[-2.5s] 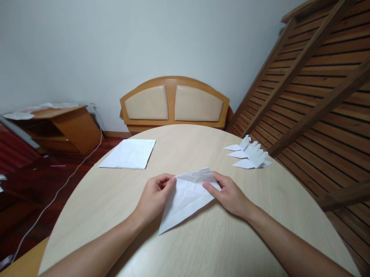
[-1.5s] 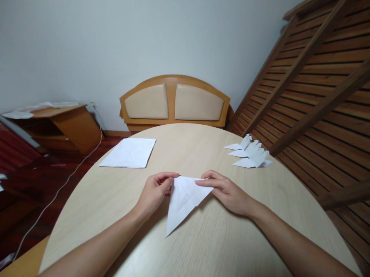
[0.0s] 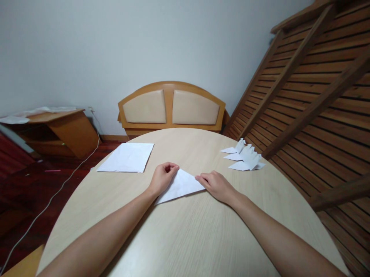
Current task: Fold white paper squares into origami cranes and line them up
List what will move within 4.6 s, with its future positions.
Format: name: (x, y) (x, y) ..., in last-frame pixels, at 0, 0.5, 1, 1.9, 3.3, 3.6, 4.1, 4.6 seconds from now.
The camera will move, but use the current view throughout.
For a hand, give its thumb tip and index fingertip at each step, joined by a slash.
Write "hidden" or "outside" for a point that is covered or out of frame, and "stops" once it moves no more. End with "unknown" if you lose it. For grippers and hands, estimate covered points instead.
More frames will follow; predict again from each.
white folded origami paper: (182, 186) (184, 188) (189, 185) (186, 184) (190, 183) (191, 182) (189, 178) (187, 177)
left hand: (181, 166)/(179, 168) (180, 171)/(180, 166) (189, 197)/(191, 176) (186, 193)/(191, 178) (186, 193)/(192, 177) (187, 194)/(193, 177) (189, 181)/(181, 165) (189, 179)/(187, 165)
right hand: (195, 175)/(203, 187) (201, 175)/(211, 188) (199, 182)/(195, 179) (192, 189)/(189, 187) (199, 183)/(196, 180) (200, 182)/(195, 181) (200, 177)/(197, 176) (197, 180)/(195, 180)

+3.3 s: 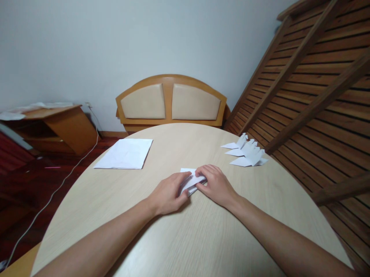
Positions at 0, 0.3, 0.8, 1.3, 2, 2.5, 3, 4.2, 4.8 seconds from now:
white folded origami paper: (190, 181) (191, 181) (188, 176) (186, 175) (194, 181) (198, 177) (197, 178) (190, 185) (191, 184)
left hand: (186, 192)/(192, 175) (187, 193)/(193, 175) (189, 179)/(181, 162) (189, 177)/(186, 162) (176, 185)/(190, 163) (181, 186)/(197, 173) (188, 188)/(193, 180) (186, 198)/(187, 174) (184, 203)/(191, 180)
right hand: (199, 181)/(197, 178) (200, 180)/(196, 179) (201, 175)/(198, 174) (198, 178)/(196, 178) (206, 175)/(195, 166) (211, 171)/(199, 165) (203, 172)/(198, 168) (193, 197)/(192, 170) (196, 203)/(188, 181)

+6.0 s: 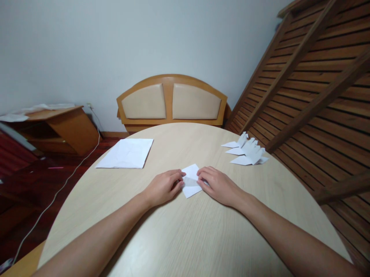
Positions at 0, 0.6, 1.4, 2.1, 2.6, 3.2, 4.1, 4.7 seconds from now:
white folded origami paper: (191, 181) (191, 174) (195, 173) (194, 181) (194, 180) (194, 184) (198, 185) (199, 187)
left hand: (183, 183)/(184, 184) (186, 185)/(193, 178) (190, 189)/(195, 182) (185, 191)/(191, 178) (184, 195)/(193, 182) (183, 202)/(195, 185) (189, 211)/(201, 193) (187, 206)/(202, 189)
right hand: (198, 180)/(198, 183) (191, 191)/(187, 175) (195, 194)/(200, 182) (208, 190)/(196, 178) (206, 188)/(198, 188) (198, 182)/(199, 181) (201, 176)/(198, 174) (201, 184)/(196, 172)

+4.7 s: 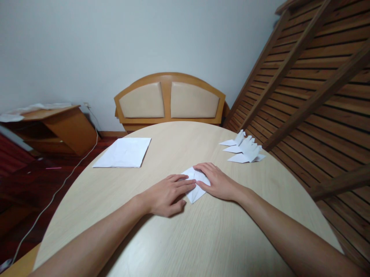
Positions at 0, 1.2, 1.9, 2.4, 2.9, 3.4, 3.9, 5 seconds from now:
left hand: (183, 204)/(198, 186) (184, 201)/(197, 188) (186, 198)/(190, 188) (184, 187)/(188, 166) (181, 183)/(185, 166) (177, 184)/(185, 180) (177, 181)/(180, 179) (178, 179)/(181, 176)
right hand: (197, 182)/(193, 170) (199, 202)/(192, 173) (198, 184)/(193, 174) (198, 185)/(192, 178) (196, 181)/(195, 180) (198, 186)/(194, 182) (204, 185)/(194, 181) (195, 177)/(196, 182)

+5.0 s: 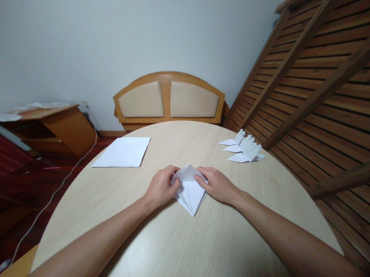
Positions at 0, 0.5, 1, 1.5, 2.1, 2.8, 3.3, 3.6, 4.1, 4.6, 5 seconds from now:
white folded origami paper: (190, 189) (189, 194) (190, 197) (189, 201) (191, 200) (195, 199) (197, 203) (197, 203) (201, 206) (198, 193) (192, 183)
left hand: (178, 179)/(181, 176) (180, 174)/(177, 174) (182, 177)/(180, 173) (182, 177)/(180, 173) (183, 177)/(183, 178) (187, 180)/(185, 182) (189, 180)/(188, 183) (188, 180)/(186, 177) (191, 182)/(189, 184) (186, 178)/(183, 182) (182, 171)/(179, 177)
right hand: (195, 176)/(195, 181) (193, 179)/(191, 184) (192, 177)/(193, 185) (190, 181)/(190, 187) (191, 178)/(197, 186) (194, 173)/(191, 175) (194, 171)/(187, 173) (193, 171)/(187, 173) (190, 175)/(189, 179) (186, 189)/(192, 165) (186, 191)/(188, 187)

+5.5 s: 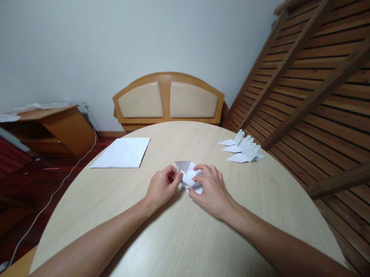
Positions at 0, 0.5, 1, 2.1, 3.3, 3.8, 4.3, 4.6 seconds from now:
white folded origami paper: (189, 178) (191, 180) (186, 179) (189, 186) (190, 182) (190, 180) (189, 174) (189, 174)
left hand: (182, 173)/(178, 179) (182, 174)/(178, 178) (176, 176)/(170, 157) (169, 173)/(173, 173) (182, 192)/(191, 170) (184, 191)/(185, 171) (181, 187)/(187, 175) (179, 176)/(180, 177)
right hand: (190, 188)/(190, 186) (187, 187)/(188, 190) (191, 184)/(186, 182) (191, 188)/(185, 177) (187, 204)/(183, 172) (194, 200)/(190, 172) (197, 183)/(188, 181) (198, 175)/(192, 174)

